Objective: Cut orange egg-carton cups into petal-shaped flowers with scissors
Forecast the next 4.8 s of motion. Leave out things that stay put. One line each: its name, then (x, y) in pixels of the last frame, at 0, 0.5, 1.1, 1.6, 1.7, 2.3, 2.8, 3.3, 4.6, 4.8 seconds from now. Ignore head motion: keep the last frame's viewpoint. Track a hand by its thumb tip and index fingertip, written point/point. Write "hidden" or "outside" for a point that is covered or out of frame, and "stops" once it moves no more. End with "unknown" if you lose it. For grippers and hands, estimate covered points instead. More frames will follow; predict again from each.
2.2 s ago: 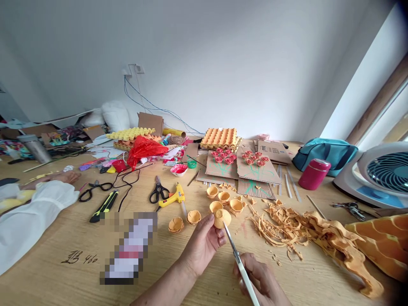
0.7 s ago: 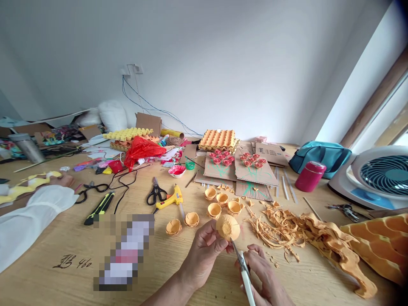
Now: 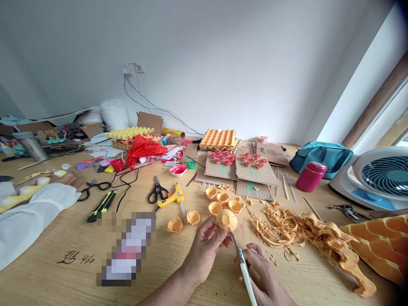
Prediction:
white-handled scissors: (241, 256) (241, 257) (241, 256) (241, 256) (242, 255) (239, 257) (240, 258) (237, 261) (262, 234) (266, 233)
orange egg-carton cup: (226, 220) (228, 220) (229, 221) (228, 220) (228, 220) (225, 220) (224, 220) (214, 213) (242, 249) (244, 248)
left hand: (228, 230)/(227, 230) (228, 229)/(227, 232) (229, 230)/(228, 234) (229, 229)/(227, 231) (228, 228)/(228, 230) (234, 231)/(229, 231) (235, 230)/(229, 232) (218, 219)/(216, 220) (238, 247)/(238, 250) (238, 246)/(238, 249)
right hand: (238, 271)/(241, 276) (239, 271)/(241, 275) (238, 273)/(243, 279) (239, 272)/(245, 281) (240, 271)/(248, 283) (237, 272)/(246, 284) (236, 272)/(247, 284) (236, 275)/(245, 287) (252, 253)/(248, 243) (254, 250)/(251, 240)

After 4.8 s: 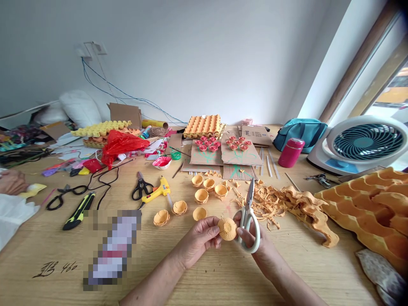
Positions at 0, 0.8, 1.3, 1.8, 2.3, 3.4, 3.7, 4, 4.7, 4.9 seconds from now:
white-handled scissors: (247, 212) (234, 222) (226, 232) (226, 232) (227, 233) (226, 233) (227, 233) (226, 233) (224, 236) (224, 237)
orange egg-carton cup: (227, 229) (210, 206) (203, 200) (206, 202) (208, 204) (210, 206) (210, 205) (210, 205) (206, 207) (205, 208)
left hand: (221, 228)/(222, 230) (206, 213)/(208, 211) (201, 209)/(203, 209) (203, 209)/(205, 211) (205, 211)/(206, 212) (206, 212)/(208, 212) (207, 212)/(209, 210) (206, 212)/(208, 209) (215, 216)/(211, 218) (216, 216)/(210, 219)
right hand: (236, 229)/(235, 219) (231, 237)/(229, 241) (223, 249)/(226, 252) (223, 247)/(226, 251) (224, 246)/(226, 251) (222, 246)/(226, 252) (223, 246)/(229, 255) (223, 247)/(232, 258) (220, 252)/(233, 260) (220, 253)/(234, 260)

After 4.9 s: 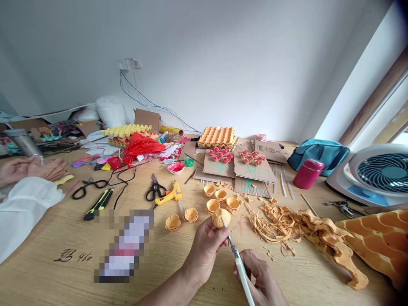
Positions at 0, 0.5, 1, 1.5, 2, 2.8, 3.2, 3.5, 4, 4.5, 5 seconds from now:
white-handled scissors: (236, 253) (236, 253) (237, 254) (246, 238) (247, 234) (244, 235) (251, 230) (254, 226) (259, 223) (253, 227) (253, 230)
orange egg-carton cup: (221, 218) (220, 219) (215, 209) (212, 204) (198, 202) (206, 214) (233, 261) (233, 260) (234, 258) (230, 258) (235, 258)
left hand: (233, 229)/(225, 231) (233, 228)/(224, 232) (219, 219)/(218, 216) (213, 212)/(209, 217) (201, 207)/(199, 210) (209, 217)/(213, 206) (238, 270)/(242, 252) (244, 277)/(241, 253) (234, 276)/(246, 249) (236, 273)/(237, 251) (250, 283)/(249, 262)
right hand: (231, 269)/(245, 281) (232, 269)/(247, 281) (234, 269)/(246, 281) (243, 253)/(247, 264) (245, 249)/(248, 260) (244, 249)/(250, 260) (252, 242)/(257, 253) (256, 241)/(265, 253) (259, 235)/(271, 248) (254, 242)/(263, 252) (253, 242)/(260, 250)

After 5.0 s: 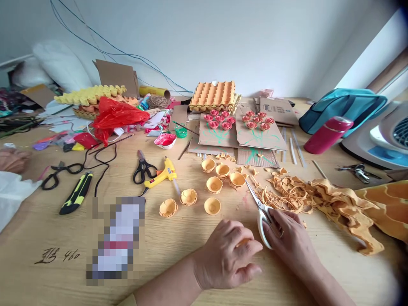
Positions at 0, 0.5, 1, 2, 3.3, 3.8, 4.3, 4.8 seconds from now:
white-handled scissors: (261, 207) (265, 209) (269, 204) (271, 206) (270, 207) (270, 208) (270, 207) (268, 214)
orange egg-carton cup: (244, 243) (243, 241) (242, 238) (244, 205) stops
orange egg-carton cup: (212, 206) (212, 206) (212, 206) (212, 206) (212, 202) (212, 204) (212, 202) (227, 194)
left hand: (263, 271)/(260, 248) (242, 247)/(251, 245) (240, 251)/(242, 243) (215, 212)/(216, 205) (214, 209)/(213, 198) (214, 210)/(214, 196) (213, 207)/(214, 199) (222, 196)/(219, 198)
right hand: (262, 221)/(269, 228) (264, 218)/(266, 217) (269, 217)/(272, 222) (273, 222)/(281, 231) (270, 222)/(280, 231) (271, 222)/(279, 230) (271, 222)/(280, 231) (270, 229)/(281, 240)

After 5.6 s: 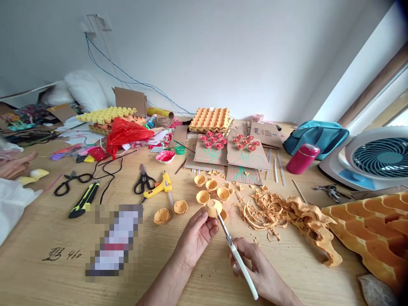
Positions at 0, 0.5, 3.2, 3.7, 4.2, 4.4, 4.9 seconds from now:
orange egg-carton cup: (214, 208) (215, 211) (226, 208) (219, 208) stops
left hand: (209, 213)/(208, 213) (210, 214)/(212, 215) (230, 229)/(231, 225) (220, 216)/(219, 218) stops

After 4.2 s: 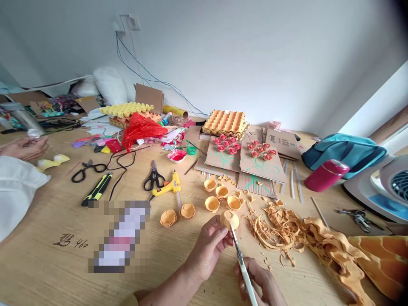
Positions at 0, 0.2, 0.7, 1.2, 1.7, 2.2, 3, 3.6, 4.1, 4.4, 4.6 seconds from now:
left hand: (229, 228)/(229, 230) (230, 228)/(230, 230) (232, 229)/(232, 231) (232, 230)/(232, 232) (234, 231)/(235, 232) (240, 237)/(233, 237) (225, 223)/(225, 225) (219, 218)/(223, 225) (232, 229)/(228, 231) (234, 231)/(229, 236) (234, 232)/(230, 235)
right hand: (240, 279)/(236, 279) (240, 281)/(237, 283) (240, 279)/(238, 286) (239, 279)/(242, 290) (239, 279)/(245, 291) (237, 280)/(245, 293) (235, 281)/(240, 292) stops

